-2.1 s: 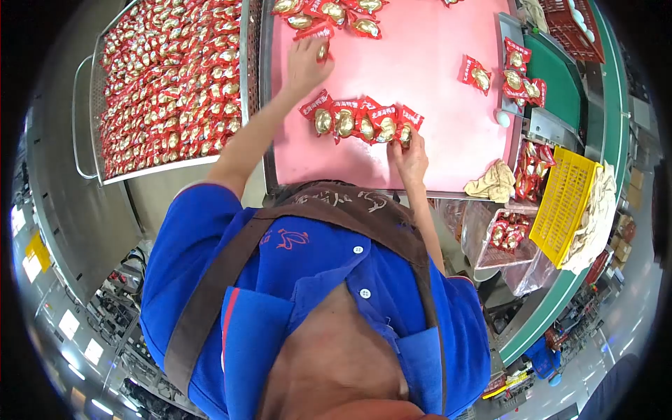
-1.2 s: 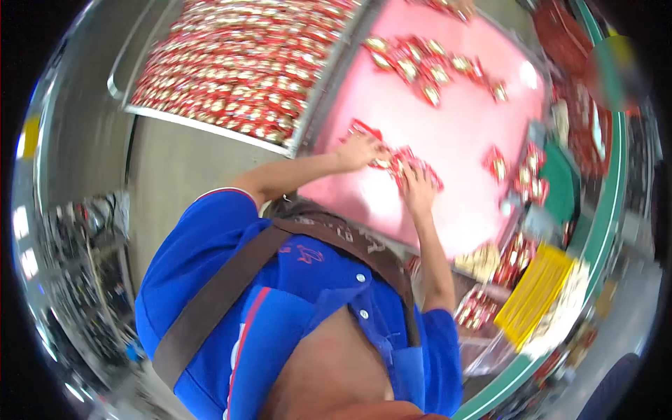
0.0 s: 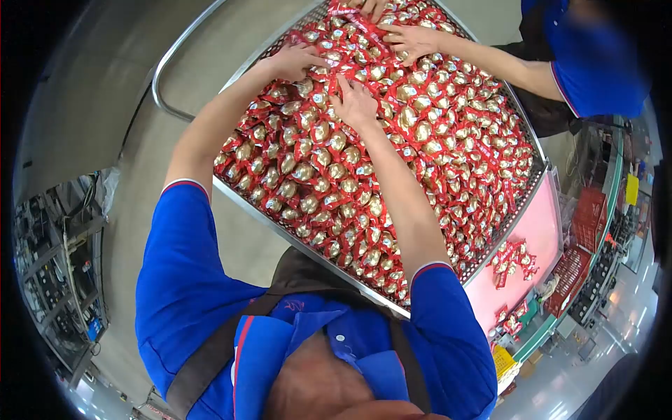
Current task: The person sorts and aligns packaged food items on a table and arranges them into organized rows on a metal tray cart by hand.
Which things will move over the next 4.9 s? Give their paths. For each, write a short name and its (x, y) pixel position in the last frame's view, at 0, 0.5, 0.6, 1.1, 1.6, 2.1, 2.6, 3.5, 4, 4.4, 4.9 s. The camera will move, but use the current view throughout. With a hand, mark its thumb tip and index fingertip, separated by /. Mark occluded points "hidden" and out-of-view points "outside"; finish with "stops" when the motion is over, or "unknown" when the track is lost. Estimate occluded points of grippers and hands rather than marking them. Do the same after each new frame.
row of red and gold egg packets: (334, 76) (350, 82) (369, 102) hidden hidden hidden hidden hidden hidden hidden hidden
red and gold egg packet: (502, 313) (502, 313) (502, 313) (502, 313) (502, 313) (481, 320) (462, 338) (452, 347) (456, 345) stops
red and gold egg packet: hidden hidden hidden hidden hidden hidden (472, 330) (461, 333) (448, 330) stops
red and gold egg packet: hidden hidden hidden (528, 331) (525, 319) (505, 305) (475, 323) (475, 323) (475, 323) (475, 323) (467, 332)
left hand: (300, 72)/(326, 65) (315, 72)/(323, 70) (316, 68)/(319, 64) (463, 270)/(473, 259) (468, 288)/(480, 276) (465, 287)/(478, 275) (471, 297)/(483, 293) (462, 335)/(466, 321) (447, 330)/(449, 320) (446, 332)/(448, 325) (454, 326)/(467, 322)
right hand: (334, 98)/(341, 74) (333, 116)/(352, 88) (355, 147)/(370, 123) (485, 309)/(498, 308) (522, 316)/(526, 319) (501, 308)/(507, 305) (475, 337)/(479, 335) (447, 345)/(463, 341) (449, 343)/(457, 340) (447, 336)/(454, 332) (463, 334)/(465, 329)

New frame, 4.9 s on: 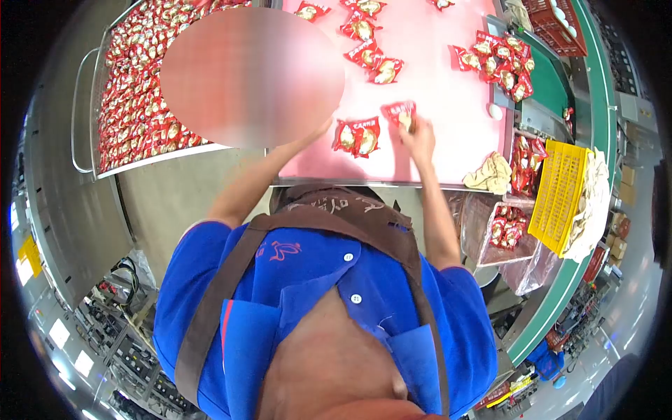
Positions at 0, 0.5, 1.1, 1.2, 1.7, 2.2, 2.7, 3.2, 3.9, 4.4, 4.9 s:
red and gold egg packet: (401, 117) (385, 139) hidden hidden hidden hidden hidden hidden hidden hidden hidden
red and gold egg packet: (335, 112) (331, 134) hidden hidden hidden hidden hidden hidden hidden hidden hidden
row of red and gold egg packets: hidden (359, 136) hidden hidden hidden (306, 95) (102, 105) (104, 86) (106, 78) hidden hidden
left hand: (329, 114)/(333, 93) (346, 91)/(355, 77) (350, 84)/(351, 68) (322, 105)/(318, 83) (330, 155)/(340, 129) (299, 112)/(305, 90) (110, 116)/(107, 102) (111, 92)/(112, 80) (112, 83)/(115, 79) (192, 87)/(185, 74) (269, 92)/(266, 73)
right hand: (398, 124)/(403, 117) (376, 82)/(387, 69) (402, 154)/(410, 134) (395, 154)/(402, 134) (365, 158)/(367, 134) (338, 114)/(333, 88) (130, 99)/(115, 94) (117, 87)/(117, 76) (116, 94)/(112, 81) (346, 126)/(353, 112) (384, 167)/(396, 163)

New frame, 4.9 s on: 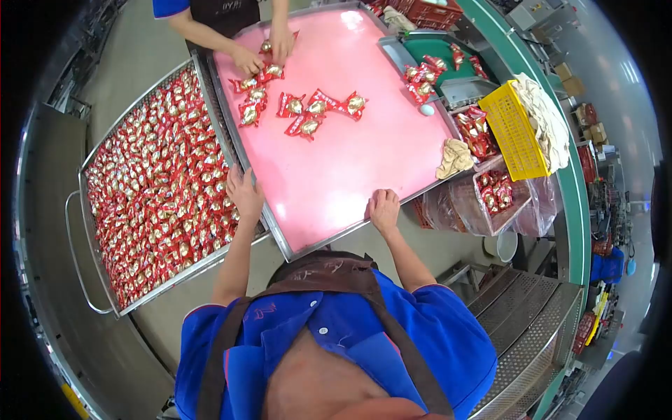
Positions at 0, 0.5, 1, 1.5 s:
left hand: (257, 183)/(248, 168) (252, 185)/(237, 168) (252, 184)/(231, 166) (256, 181)/(234, 160)
right hand: (371, 200)/(378, 192) (374, 200)/(379, 193) (392, 165)/(391, 151) (406, 50)/(412, 39)

